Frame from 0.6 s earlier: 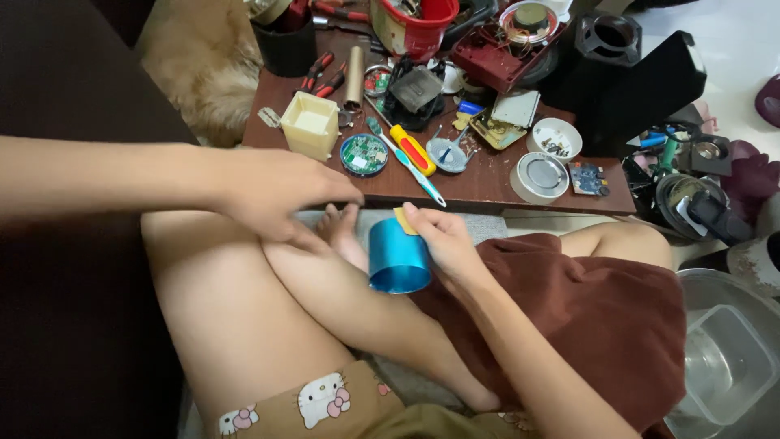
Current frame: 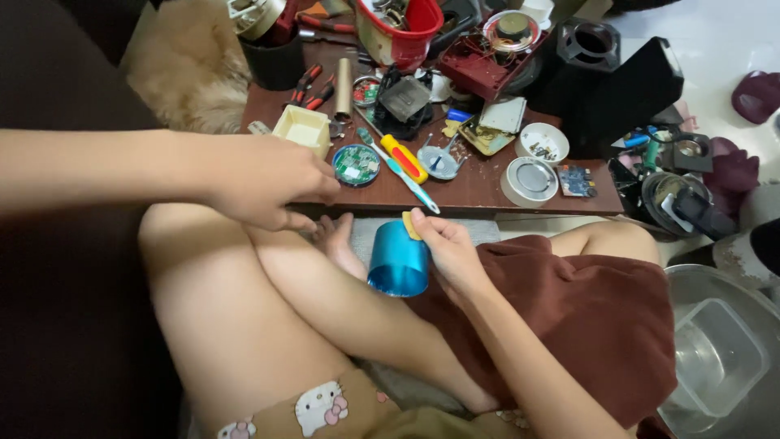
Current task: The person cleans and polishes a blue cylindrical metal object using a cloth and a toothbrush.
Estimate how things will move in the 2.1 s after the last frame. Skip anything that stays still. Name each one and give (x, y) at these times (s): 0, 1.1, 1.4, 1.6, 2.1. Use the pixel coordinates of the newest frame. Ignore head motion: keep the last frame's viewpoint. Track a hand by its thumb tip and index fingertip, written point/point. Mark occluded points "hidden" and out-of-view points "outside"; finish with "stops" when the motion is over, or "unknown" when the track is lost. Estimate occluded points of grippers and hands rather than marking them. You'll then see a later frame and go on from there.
blue metal cylinder: (399, 259) (403, 264) (414, 260) (407, 254) (346, 238)
small yellow sandpaper piece: (411, 226) (418, 230) (430, 229) (423, 222) (359, 207)
left hand: (303, 234)/(319, 204) (296, 223)/(302, 195) (295, 210)/(291, 188) (286, 211)/(295, 184) (328, 262)/(356, 208)
right hand: (417, 213)/(403, 234) (425, 218)/(409, 230) (437, 216)/(421, 230) (431, 210)/(416, 224) (366, 194)/(359, 215)

